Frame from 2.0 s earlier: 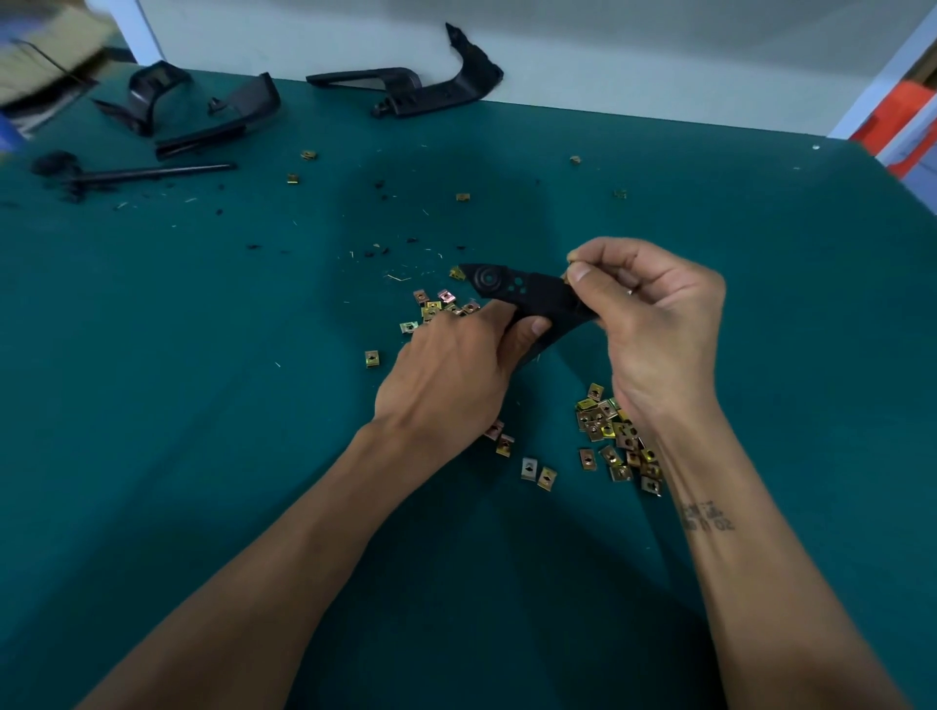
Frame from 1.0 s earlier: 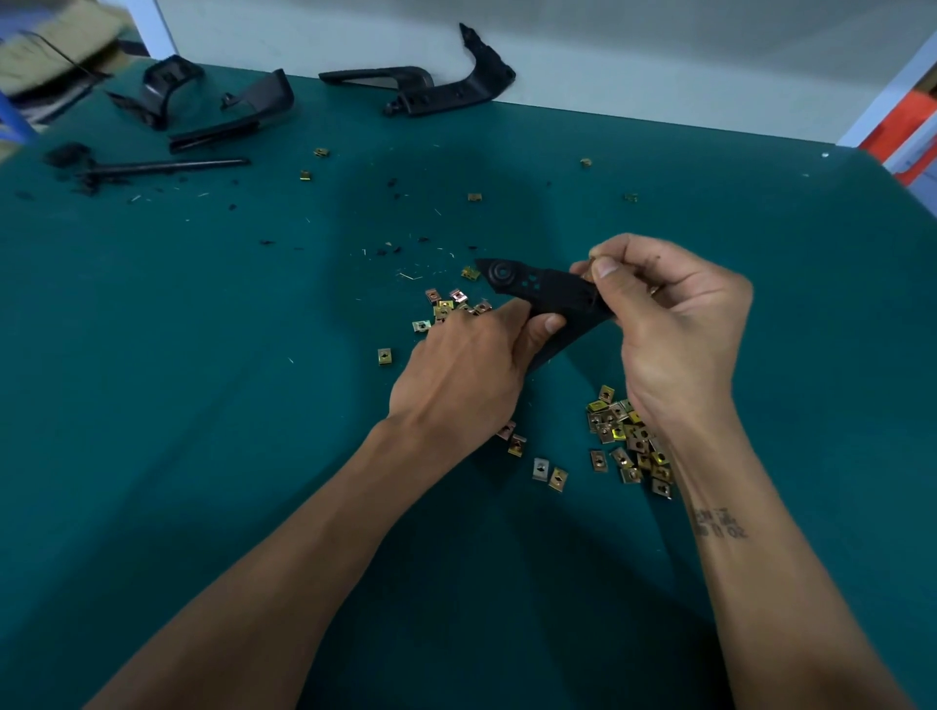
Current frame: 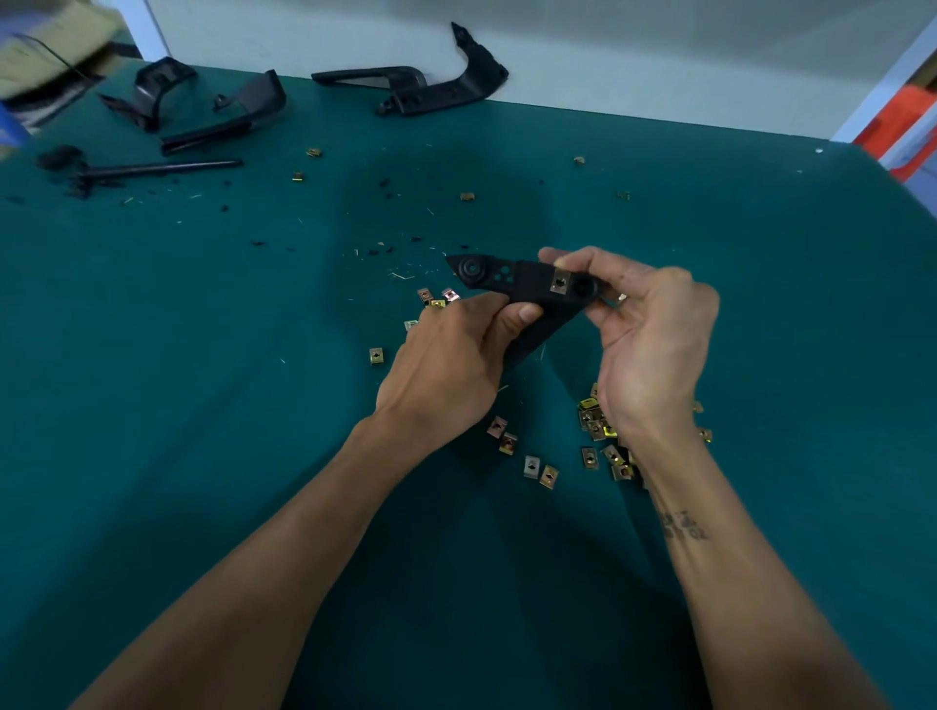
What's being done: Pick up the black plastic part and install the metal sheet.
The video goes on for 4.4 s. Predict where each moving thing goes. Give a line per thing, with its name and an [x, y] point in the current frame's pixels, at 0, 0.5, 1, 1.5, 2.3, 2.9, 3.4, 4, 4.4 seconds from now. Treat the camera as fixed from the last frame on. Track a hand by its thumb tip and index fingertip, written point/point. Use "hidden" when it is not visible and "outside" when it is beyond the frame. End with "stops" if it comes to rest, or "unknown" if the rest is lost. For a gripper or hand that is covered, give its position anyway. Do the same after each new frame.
black curved plastic part: [536, 288] [468, 232] [452, 228] [525, 268] [579, 339] [580, 343] [583, 344] [550, 302] [615, 338]
small brass metal clip: [561, 281] [440, 198] [418, 196] [520, 241] [615, 353] [615, 354] [615, 354] [575, 291] [643, 336]
small copper-colored metal clip: [496, 426] [496, 426] [494, 417] [568, 346] [568, 302] [572, 308] [568, 325] [519, 279] [589, 308]
left hand: [528, 294]/[504, 348] [445, 236]/[447, 307] [428, 232]/[437, 310] [506, 276]/[479, 336] [582, 355]/[539, 337] [586, 358]/[538, 344] [584, 358]/[534, 355] [544, 308]/[503, 355] [610, 352]/[550, 388]
right hand: [611, 280]/[562, 265] [517, 355]/[527, 385] [485, 419]/[501, 421] [565, 342]/[575, 333] [570, 287]/[581, 275] [575, 290]/[580, 282] [577, 286]/[570, 315] [616, 254]/[568, 270] [717, 372]/[711, 340]

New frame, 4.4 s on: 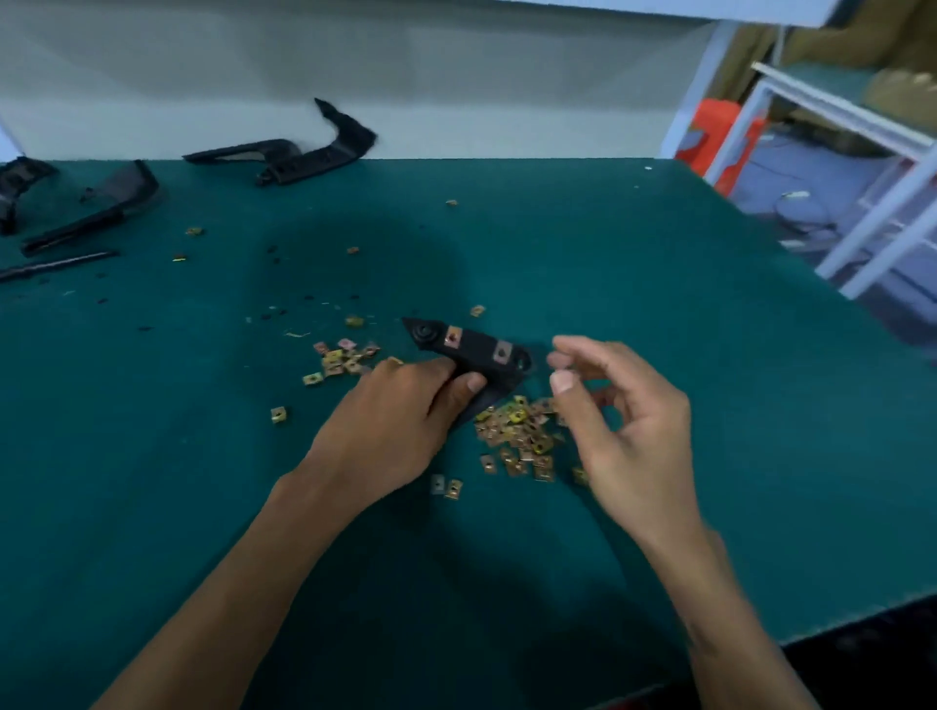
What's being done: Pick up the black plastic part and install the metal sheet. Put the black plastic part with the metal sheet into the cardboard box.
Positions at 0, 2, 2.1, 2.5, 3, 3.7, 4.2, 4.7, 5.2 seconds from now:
black curved plastic part: [337, 152] [337, 152] [337, 152] [337, 152] [300, 173] [410, 386] [338, 352] [272, 338] [263, 266]

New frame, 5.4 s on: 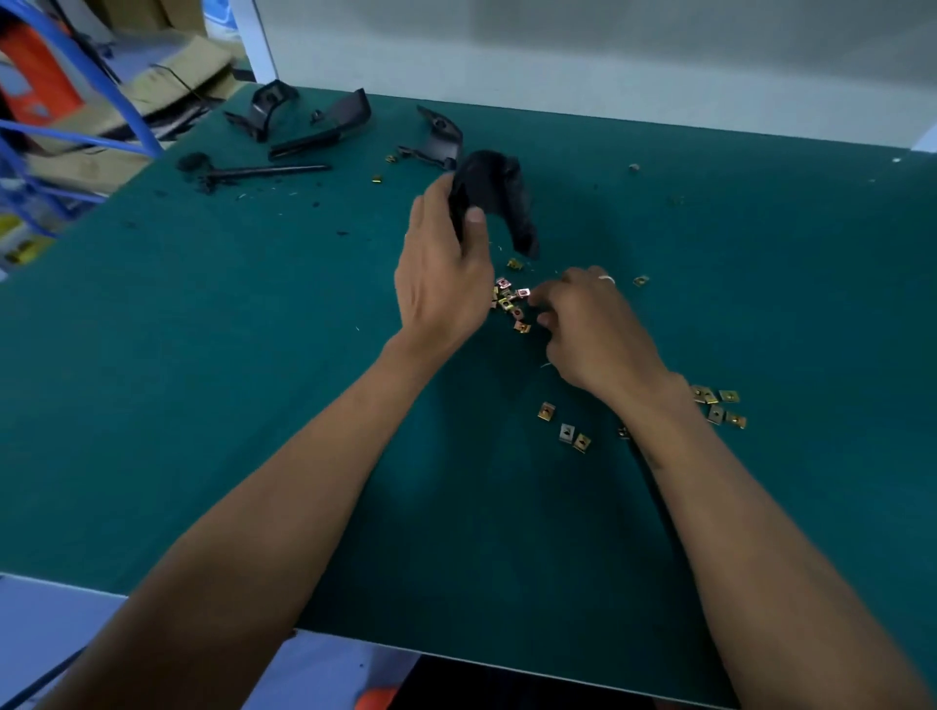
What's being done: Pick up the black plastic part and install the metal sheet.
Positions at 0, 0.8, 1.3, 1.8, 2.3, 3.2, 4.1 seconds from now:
black curved plastic part: [488, 183] [509, 215] [533, 262] [528, 255] [544, 282] [534, 277] [527, 269]
small brass metal clip: [541, 301] [575, 267] [613, 237] [580, 251] [575, 270] [556, 281] [550, 264]
left hand: [471, 209]/[458, 179] [523, 232]/[479, 236] [513, 251]/[512, 274] [556, 287]/[489, 299] [571, 324]/[503, 307] [563, 314]/[501, 299] [557, 301]/[491, 307]
right hand: [558, 317]/[537, 295] [579, 268]/[581, 261] [608, 245]/[622, 229] [580, 257]/[585, 247] [576, 271]/[579, 263] [573, 252]/[556, 281] [545, 417]/[552, 403]

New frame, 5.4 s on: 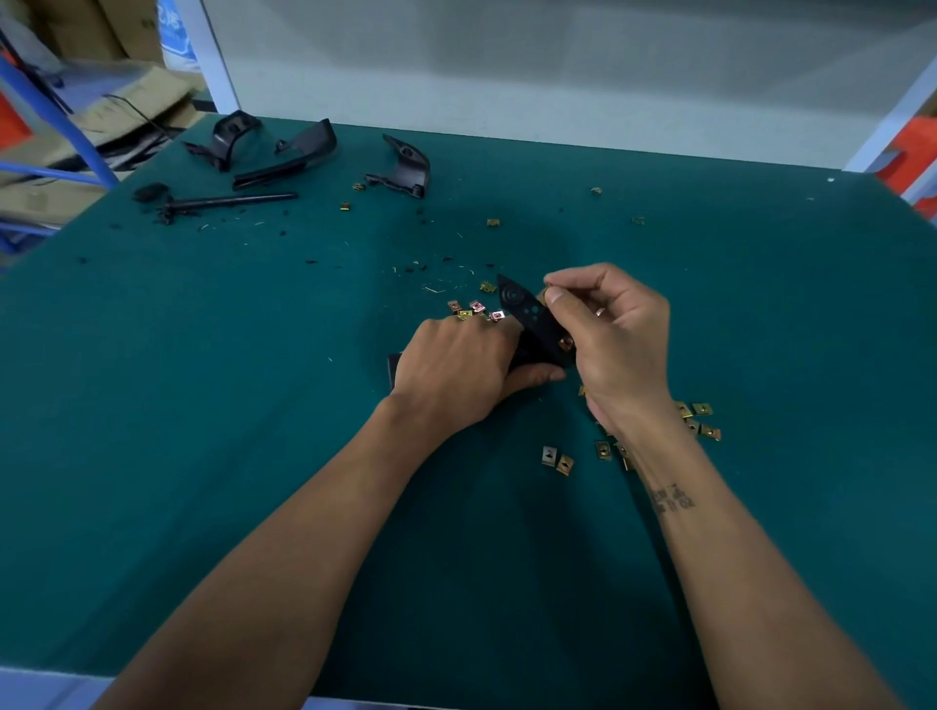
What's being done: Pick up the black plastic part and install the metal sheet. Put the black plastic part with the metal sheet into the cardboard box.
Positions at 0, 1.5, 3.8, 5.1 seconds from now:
small brass metal clip: [543, 296] [531, 321] hidden hidden
left hand: [568, 368]/[506, 346] [559, 361]/[515, 340] [661, 330]/[704, 328] [371, 255]/[392, 245]
right hand: [549, 289]/[546, 281] [557, 298]/[530, 323] [894, 367]/[885, 338] [431, 171]/[425, 163]

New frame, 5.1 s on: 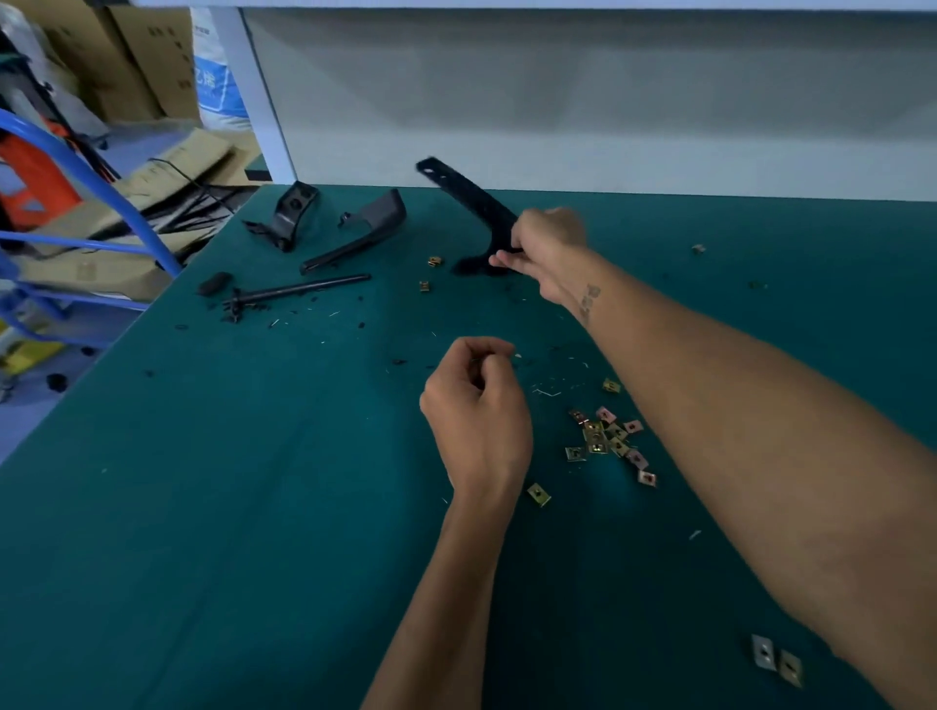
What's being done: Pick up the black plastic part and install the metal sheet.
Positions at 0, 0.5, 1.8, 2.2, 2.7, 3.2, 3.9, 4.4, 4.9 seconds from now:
black curved plastic part: [495, 223] [693, 337] [765, 513] [780, 522] [757, 508] [762, 511] [776, 521] [776, 517] [786, 528]
small brass metal clip: hidden hidden [796, 545] [795, 545] [778, 535] [781, 461] [777, 474] [775, 465] [771, 481]
left hand: [482, 365]/[512, 356] [513, 355]/[546, 371] [706, 493]/[643, 489] [702, 501]/[652, 507] [709, 503]/[641, 481] [713, 504]/[651, 480] [722, 513]/[674, 475] [730, 505]/[653, 484] [728, 502]/[655, 483]
right hand: [523, 245]/[513, 236] [695, 278]/[673, 316] [803, 544]/[806, 543] [797, 563]/[798, 547] [780, 537]/[774, 537] [786, 467]/[795, 459] [775, 470]/[785, 456] [771, 460]/[794, 454] [762, 466]/[790, 473]

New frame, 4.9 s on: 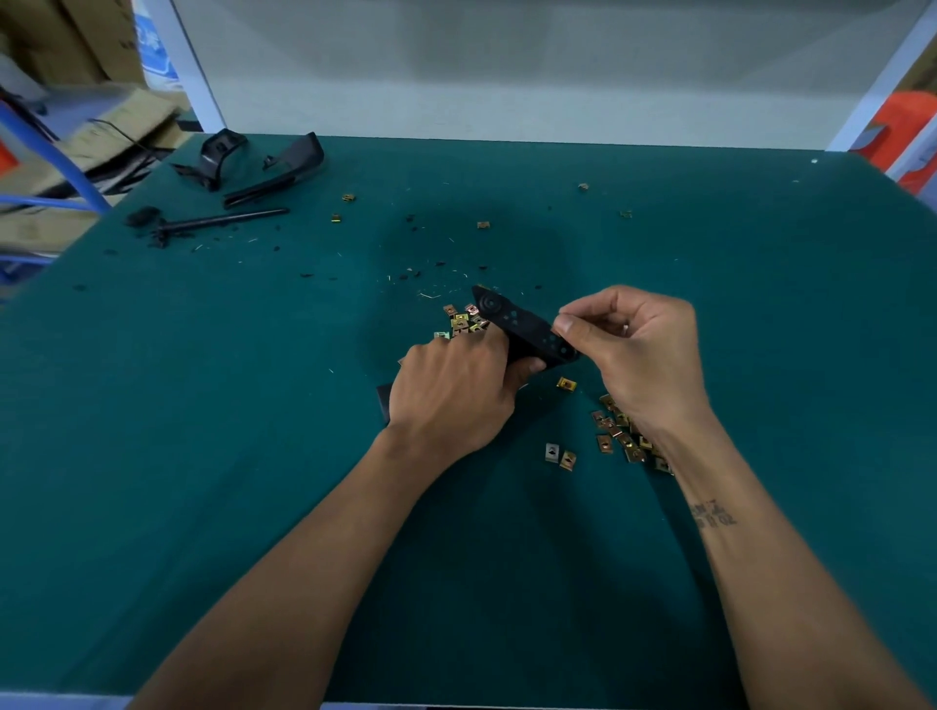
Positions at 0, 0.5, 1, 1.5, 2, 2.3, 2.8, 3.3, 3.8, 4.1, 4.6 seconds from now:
black curved plastic part: [524, 331] [511, 320] [511, 322] [513, 325] [515, 324] [514, 325] [516, 327] [540, 344] stops
small brass metal clip: [556, 328] [536, 322] [537, 322] [539, 326] [539, 327] [540, 327] [541, 331] [567, 359] [569, 358] [567, 358] hidden
small brass metal clip: [567, 384] [567, 384] hidden hidden hidden hidden hidden [556, 309] [540, 309] [535, 316] [533, 328]
left hand: [537, 353]/[495, 350] [528, 340]/[483, 357] [527, 340]/[480, 355] [531, 344]/[484, 357] [530, 344]/[484, 358] [531, 344]/[483, 359] [532, 348]/[486, 358] [552, 369]/[510, 361] [550, 370]/[512, 357] [550, 367]/[514, 358] [544, 363]/[508, 369]
right hand: [556, 321]/[563, 317] [584, 318]/[565, 330] [565, 369]/[568, 368] [577, 352]/[563, 350] [557, 360]/[565, 362] [549, 370]/[553, 371] [584, 359]/[571, 354] [558, 302]/[555, 303] [542, 307]/[550, 305] [538, 313]/[547, 318] [539, 313]/[546, 328]

